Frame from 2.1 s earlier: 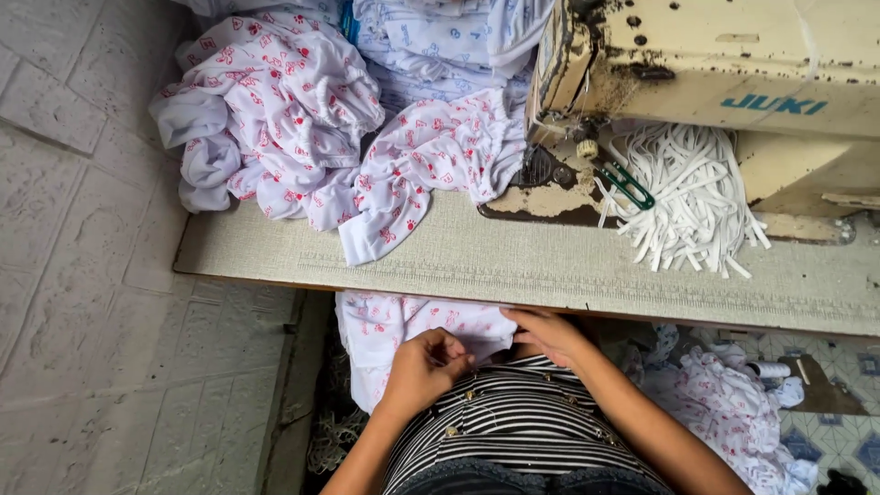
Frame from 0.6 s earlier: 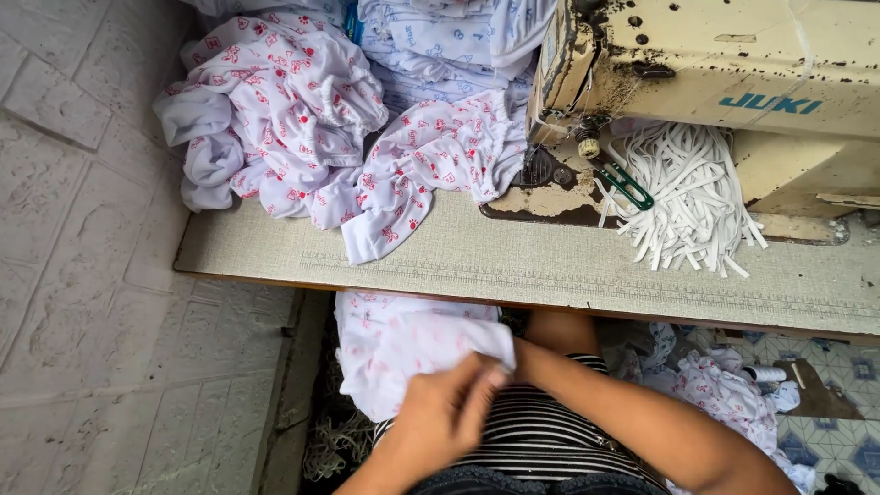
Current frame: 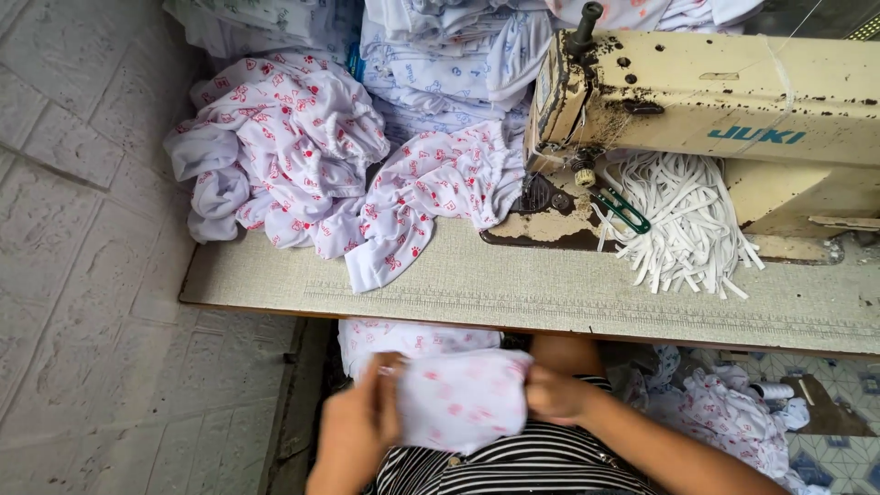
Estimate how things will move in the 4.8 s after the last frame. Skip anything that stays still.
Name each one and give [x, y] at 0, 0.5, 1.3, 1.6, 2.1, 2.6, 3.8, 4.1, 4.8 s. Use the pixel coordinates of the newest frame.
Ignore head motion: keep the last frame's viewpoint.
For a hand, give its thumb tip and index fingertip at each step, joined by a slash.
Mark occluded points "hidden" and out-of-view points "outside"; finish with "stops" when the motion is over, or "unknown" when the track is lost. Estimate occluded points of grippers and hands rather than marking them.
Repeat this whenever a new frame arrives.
white baby pants with red print: [461, 399] [492, 386] [521, 327] [544, 325] [522, 302] [521, 292] [521, 282] stops
white elastic strip: hidden hidden hidden hidden hidden [624, 185] [505, 237] [512, 320] [499, 315]
left hand: [394, 380]/[400, 368] [572, 457]/[633, 419] [534, 357]/[545, 286] [513, 263]/[501, 272] [500, 188]/[501, 181] [499, 214]/[505, 194] [361, 236]/[369, 227] [475, 273]/[478, 246] [504, 276]/[512, 253]
right hand: [517, 400]/[498, 382] [480, 415]/[462, 403] [533, 368]/[528, 320] [565, 261]/[567, 293] [554, 192]/[583, 202] [626, 191]/[625, 186] [647, 244]/[637, 240] [558, 275]/[545, 269] [512, 282]/[513, 270]

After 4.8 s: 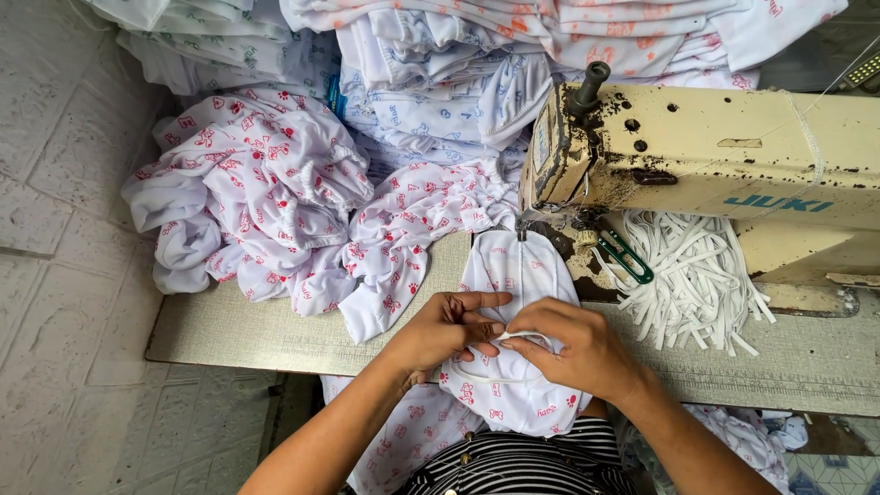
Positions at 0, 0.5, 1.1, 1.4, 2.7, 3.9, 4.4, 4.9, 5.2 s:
white baby pants with red print: [520, 334] [520, 334] [522, 342] [521, 341] [515, 338] [528, 346] [473, 330] stops
white elastic strip: [495, 377] [525, 286] [519, 294] [521, 291] [519, 271] hidden hidden [506, 286] [511, 288]
green thread snips: [624, 257] [624, 257] [624, 257] [624, 257] [624, 257] [624, 257] [617, 242] [573, 241] [564, 235]
left hand: [501, 333]/[509, 303] [518, 250]/[523, 248] [513, 254]/[510, 244] [517, 254]/[514, 237] [495, 250]/[511, 247] [561, 280]/[541, 230] [525, 263]/[526, 248] [523, 266]/[537, 251] [526, 272]/[545, 249]
right hand: [509, 341]/[510, 329] [539, 255]/[537, 251] [534, 255]/[540, 252] [538, 254]/[533, 250] [554, 253]/[529, 251] [832, 286]/[836, 275] [606, 242]/[609, 223] [567, 256]/[595, 264] [568, 247]/[592, 268]

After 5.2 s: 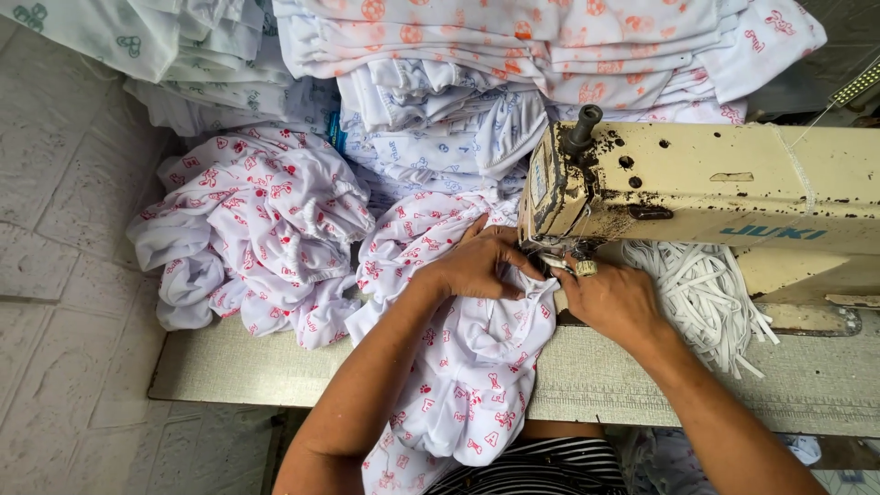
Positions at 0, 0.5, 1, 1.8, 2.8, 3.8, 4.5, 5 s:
white baby pants with red print: [474, 364] [465, 351] [433, 345] [440, 339] [441, 308] [456, 341] [442, 310] [446, 304]
green thread snips: [560, 261] [620, 297] stops
left hand: [523, 300]/[540, 276] [506, 401]/[507, 350] [498, 312]/[504, 280] [519, 431]/[492, 420] [469, 295]/[474, 276] [516, 444]/[552, 408] [512, 325]/[525, 311] [469, 308]/[473, 287]
right hand: [564, 273]/[588, 293] [533, 349]/[528, 327] [494, 425]/[494, 409] [541, 425]/[525, 408] [530, 305]/[513, 293] [553, 415]/[545, 368] [535, 366]/[522, 361] [521, 326]/[510, 305]

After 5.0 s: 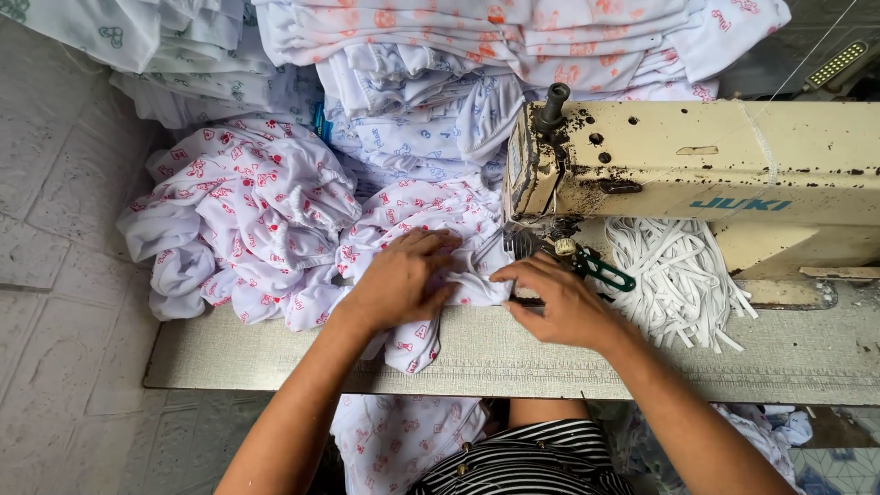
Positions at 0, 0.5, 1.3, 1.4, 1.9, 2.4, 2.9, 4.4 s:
white baby pants with red print: [433, 282] [437, 310] [429, 293] [428, 290] [422, 285] [439, 306] [421, 289] [417, 247]
left hand: [456, 285]/[459, 265] [507, 291]/[495, 281] [498, 327]/[504, 310] [497, 325]/[511, 308] [483, 280]/[477, 267] [524, 371]/[477, 384] [504, 306]/[511, 285] [473, 250]/[488, 247]
right hand: [507, 301]/[496, 281] [504, 395]/[506, 394] [515, 392]/[504, 381] [516, 389]/[505, 375] [518, 297]/[504, 291] [512, 403]/[504, 383] [512, 363]/[505, 352] [499, 302]/[486, 284]

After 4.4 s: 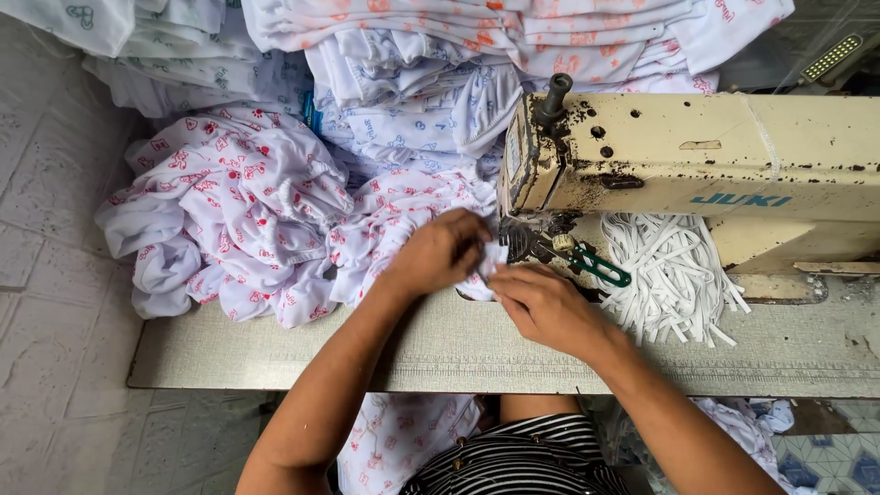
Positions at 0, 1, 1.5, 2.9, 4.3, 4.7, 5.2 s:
white baby pants with red print: [410, 437] [416, 430] [416, 440] [409, 470] [429, 449] [522, 435] [525, 349]
left hand: [469, 250]/[485, 247] outside/[395, 466] [412, 494]/[412, 469] outside [316, 433]/[327, 378] [521, 429]/[509, 391] [494, 258]/[495, 249]
right hand: [496, 303]/[482, 285] [460, 406]/[460, 394] [469, 435]/[462, 388] [463, 468]/[461, 457] [567, 482]/[551, 459] [547, 417]/[540, 415] [536, 255]/[548, 256]

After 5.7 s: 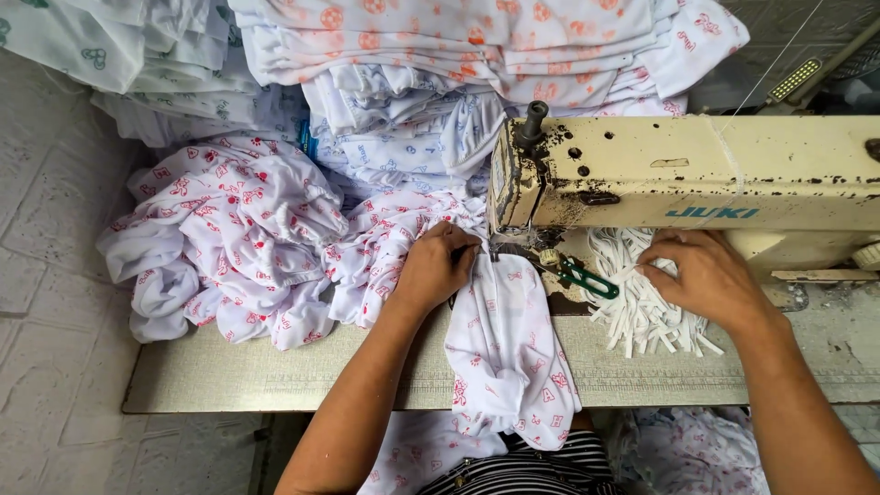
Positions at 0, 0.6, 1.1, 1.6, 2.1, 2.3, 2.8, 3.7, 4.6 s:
white elastic strip: [646, 267] [560, 336] [469, 320] [491, 355] [495, 396] [495, 395] [499, 309] [501, 315] [506, 289]
left hand: [473, 248]/[477, 240] [530, 342]/[540, 302] [356, 339]/[350, 333] [395, 316]/[408, 321] [493, 349]/[500, 313] [499, 350]/[500, 311] [486, 270]/[488, 269] [485, 284]/[491, 276] [489, 273]/[491, 271]
right hand: [642, 274]/[638, 262] [543, 337]/[535, 337] [589, 329]/[580, 313] [590, 308]/[584, 303] [499, 354]/[502, 341] [502, 350]/[504, 337] [507, 273]/[503, 270] [523, 282]/[509, 284] [545, 278]/[537, 270]

